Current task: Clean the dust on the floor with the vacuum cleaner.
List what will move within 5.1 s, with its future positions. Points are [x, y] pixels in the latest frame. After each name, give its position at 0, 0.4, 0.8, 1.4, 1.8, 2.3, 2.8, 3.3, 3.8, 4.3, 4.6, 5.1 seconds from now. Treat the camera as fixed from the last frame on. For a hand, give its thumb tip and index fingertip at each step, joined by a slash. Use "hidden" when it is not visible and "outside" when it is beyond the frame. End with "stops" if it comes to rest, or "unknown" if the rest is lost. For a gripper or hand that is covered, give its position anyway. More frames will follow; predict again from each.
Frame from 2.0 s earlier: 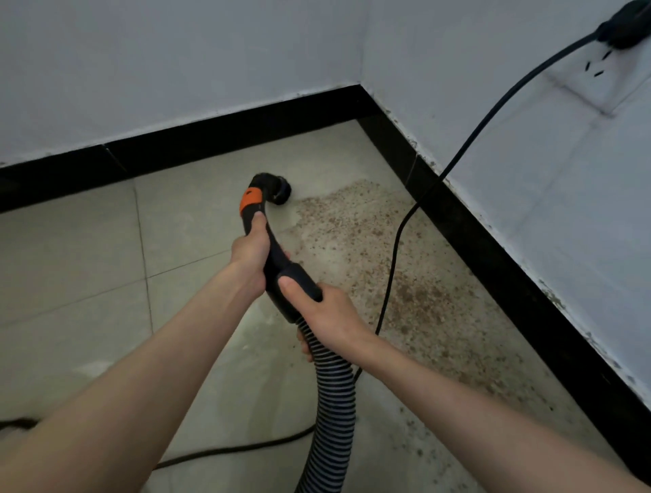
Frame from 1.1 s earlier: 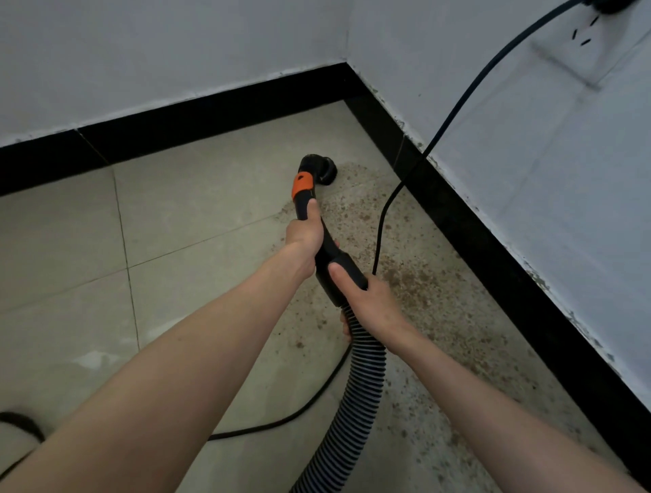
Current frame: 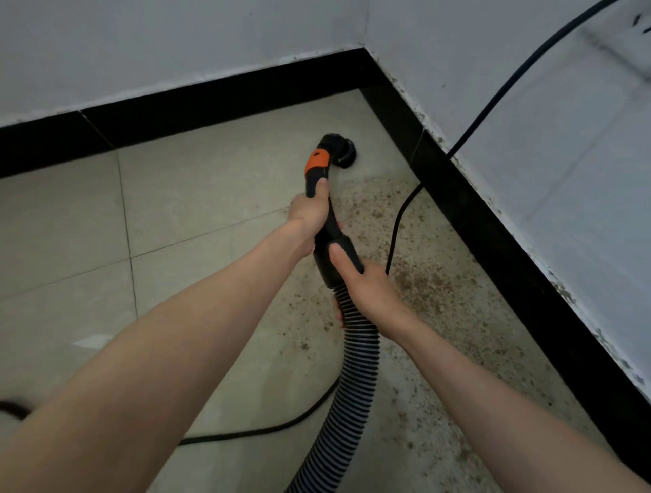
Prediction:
black and orange vacuum handle with brush and hose: [330, 239] [249, 301] [288, 316] [320, 292] [348, 271] [376, 252] [385, 264] [380, 268] [359, 269] [362, 272] [337, 256] [347, 282]
left hand: [323, 180]/[329, 207] [217, 233]/[224, 253] [249, 246]/[259, 267] [302, 228]/[311, 251] [339, 212]/[340, 233] [379, 193]/[378, 218] [391, 205]/[384, 227] [388, 211]/[384, 238] [368, 209]/[367, 236] [377, 211]/[374, 243] [349, 196]/[347, 226] [365, 222]/[362, 254]
right hand: [327, 243]/[330, 281] [248, 318]/[270, 344] [284, 330]/[303, 344] [312, 302]/[327, 329] [340, 280]/[349, 314] [367, 254]/[369, 283] [378, 269]/[379, 295] [367, 273]/[365, 301] [348, 273]/[350, 306] [352, 277]/[351, 311] [323, 260]/[326, 294] [331, 287]/[331, 323]

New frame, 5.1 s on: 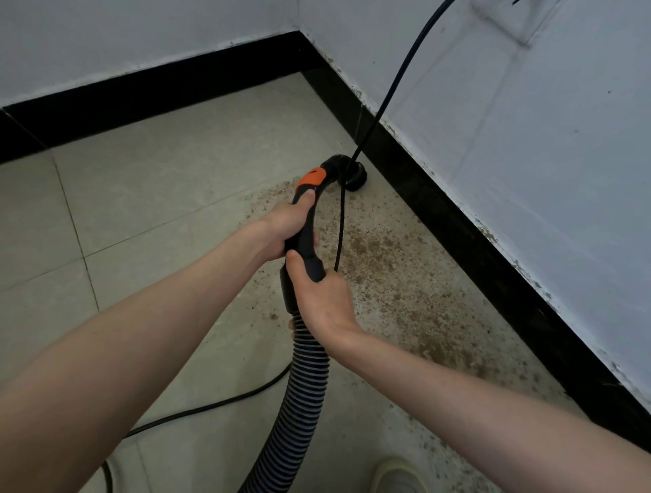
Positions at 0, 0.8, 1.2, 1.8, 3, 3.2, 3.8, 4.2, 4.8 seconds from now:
black and orange vacuum handle with brush and hose: [302, 247] [277, 237] [283, 257] [266, 236] [232, 269] [234, 271] [199, 290] [173, 291] [194, 406]
left hand: [313, 191]/[314, 221] [286, 183]/[285, 210] [297, 200]/[297, 230] [275, 181]/[275, 207] [226, 208]/[237, 233] [225, 210]/[236, 235] [193, 219]/[194, 245] [149, 220]/[165, 245] [145, 316]/[174, 338]
right hand: [286, 250]/[291, 285] [263, 242]/[266, 279] [262, 262]/[275, 296] [258, 243]/[257, 281] [226, 279]/[233, 316] [226, 281]/[233, 318] [180, 296]/[201, 325] [157, 294]/[180, 325] [171, 460]/[214, 441]

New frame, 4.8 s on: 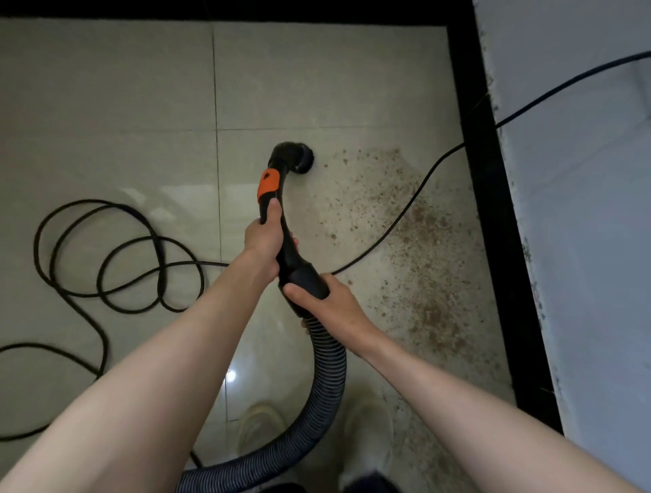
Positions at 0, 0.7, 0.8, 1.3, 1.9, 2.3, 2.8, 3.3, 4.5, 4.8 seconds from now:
black and orange vacuum handle with brush and hose: [291, 264] [333, 252] [345, 247] [373, 245] [318, 267] [347, 258] [385, 255] [416, 251] [410, 267] [373, 268]
left hand: [275, 199]/[286, 220] [329, 194]/[333, 215] [346, 189]/[347, 210] [384, 184]/[380, 209] [303, 207]/[302, 225] [337, 198]/[334, 216] [393, 197]/[388, 218] [436, 196]/[422, 217] [427, 212]/[414, 228] [372, 207]/[370, 228]
right hand: [281, 284]/[298, 287] [331, 270]/[341, 281] [341, 264]/[348, 275] [370, 255]/[371, 271] [323, 287]/[330, 311] [351, 276]/[352, 300] [385, 271]/[378, 294] [411, 264]/[402, 288] [411, 288]/[402, 305] [376, 289]/[377, 304]

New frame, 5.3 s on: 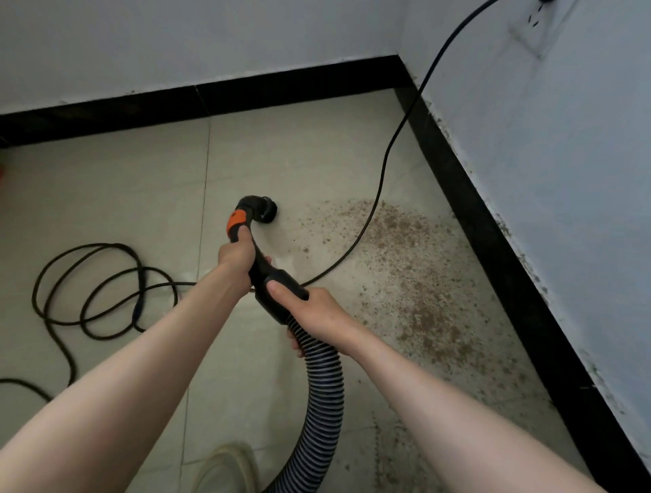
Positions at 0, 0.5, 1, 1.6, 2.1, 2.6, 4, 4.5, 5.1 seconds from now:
black and orange vacuum handle with brush and hose: [264, 274] [321, 252] [346, 190] [353, 188] [294, 228] [241, 306] [328, 294] [300, 342] [302, 335]
left hand: [246, 228]/[252, 247] [316, 205]/[318, 226] [362, 139]/[360, 158] [368, 141]/[364, 157] [288, 172]/[292, 194] [211, 256]/[220, 275] [317, 236]/[319, 254] [275, 285]/[283, 300] [282, 278]/[284, 292]
right hand: [265, 283]/[281, 315] [318, 259]/[322, 296] [332, 199]/[328, 216] [341, 195]/[336, 214] [287, 246]/[296, 262] [244, 325]/[265, 345] [322, 314]/[337, 333] [300, 373]/[323, 385] [302, 364]/[323, 377]

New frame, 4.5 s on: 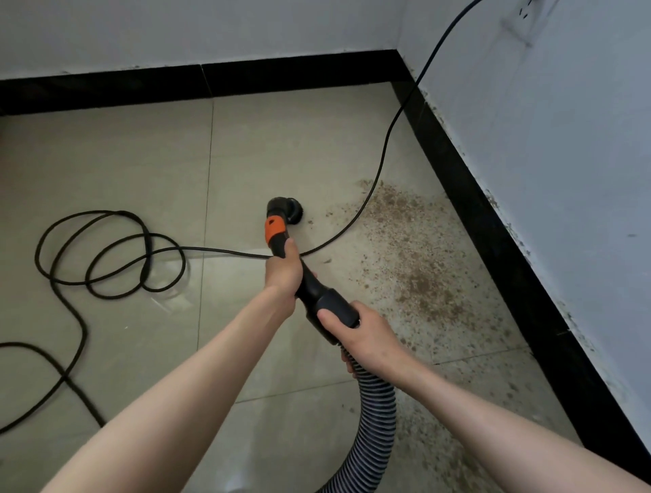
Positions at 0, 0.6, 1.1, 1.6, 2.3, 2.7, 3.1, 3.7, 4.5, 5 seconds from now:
black and orange vacuum handle with brush and hose: [313, 291] [317, 284] [330, 315] [322, 325] [301, 273] [306, 239] [345, 259] [429, 246] [367, 219] [348, 223]
black power cord: [256, 255] [256, 255] [256, 255] [256, 255] [256, 255] [256, 255] [256, 255] [256, 255] [232, 225] [259, 229]
left hand: [289, 241]/[295, 257] [297, 234]/[297, 249] [306, 260]/[308, 277] [294, 274]/[299, 292] [282, 228]/[281, 245] [294, 197]/[291, 214] [341, 211]/[335, 227] [294, 249]/[298, 240] [228, 228]/[224, 227] [253, 236]/[252, 221]
right hand: [317, 311]/[336, 325] [320, 302]/[337, 317] [339, 335]/[357, 354] [319, 341]/[330, 351] [296, 279]/[306, 290] [300, 244]/[308, 256] [334, 281]/[344, 277] [410, 250]/[412, 255] [360, 222]/[362, 237] [338, 226]/[346, 239]

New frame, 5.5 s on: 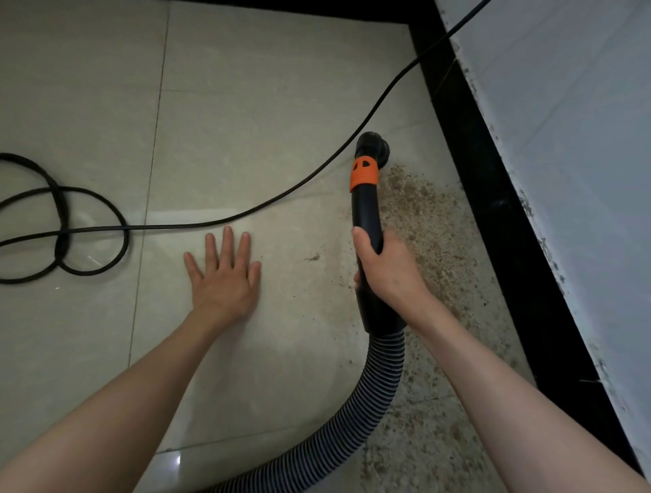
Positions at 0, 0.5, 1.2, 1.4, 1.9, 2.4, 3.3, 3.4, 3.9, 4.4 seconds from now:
black and orange vacuum handle with brush and hose: [369, 229] [388, 247] [373, 256] [378, 257] [394, 250] [428, 263] [458, 270] [460, 261] [469, 342] [428, 304]
left hand: [254, 260]/[243, 232] [261, 250]/[250, 228] [377, 191]/[385, 218] [388, 169]/[396, 200] [408, 178]/[404, 216] [444, 190]/[441, 228] [479, 176]/[469, 225] [487, 167]/[477, 219] [506, 244]/[491, 294] [453, 209]/[442, 251]
right hand: [353, 227]/[360, 246] [372, 246]/[380, 261] [358, 266]/[362, 278] [373, 284]/[369, 301] [394, 263]/[386, 284] [430, 269]/[418, 292] [467, 291]/[443, 304] [461, 274]/[447, 294] [465, 367]/[454, 386] [426, 326]/[419, 349]

